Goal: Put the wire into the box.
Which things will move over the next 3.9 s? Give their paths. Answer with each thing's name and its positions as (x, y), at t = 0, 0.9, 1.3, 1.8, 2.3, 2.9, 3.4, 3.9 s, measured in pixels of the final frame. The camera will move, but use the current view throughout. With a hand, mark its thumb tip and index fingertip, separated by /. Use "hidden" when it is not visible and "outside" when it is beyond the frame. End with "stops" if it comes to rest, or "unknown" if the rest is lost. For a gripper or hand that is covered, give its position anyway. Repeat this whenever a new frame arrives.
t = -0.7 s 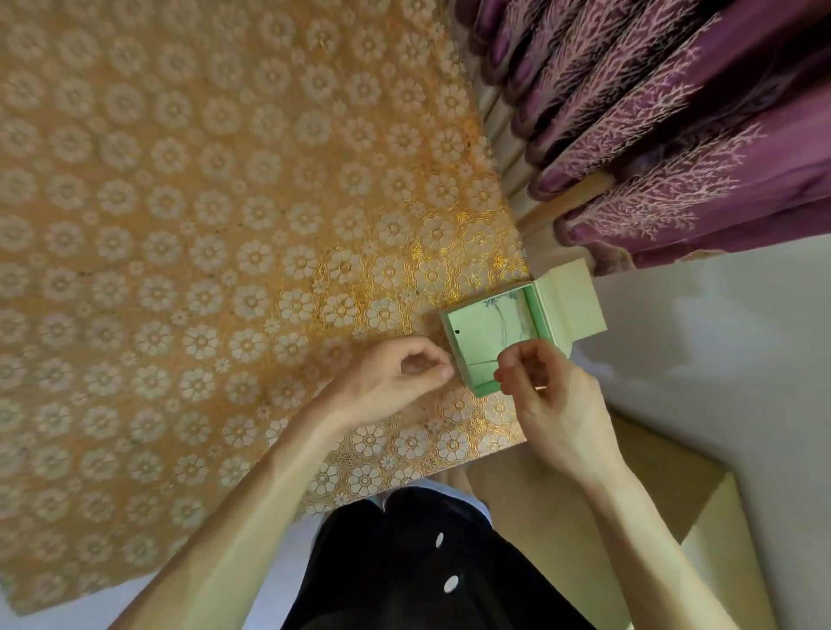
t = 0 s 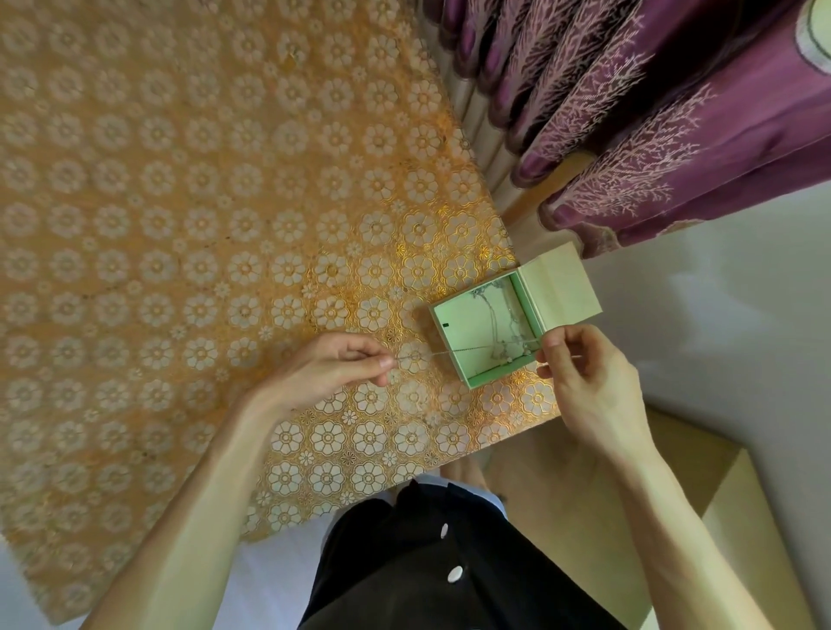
left hand: (392, 368)/(395, 367) (474, 310)/(472, 308) (467, 297)/(463, 301) (464, 303)/(460, 304) (456, 334)/(457, 325) (459, 344)/(466, 328) (504, 381)/(458, 277) (498, 388)/(458, 283)
right hand: (553, 329)/(545, 344) (508, 367)/(503, 377) (483, 355)/(479, 358) (483, 365)/(478, 371) (488, 371)/(481, 360) (489, 386)/(479, 363) (592, 318)/(599, 310) (612, 318)/(620, 307)

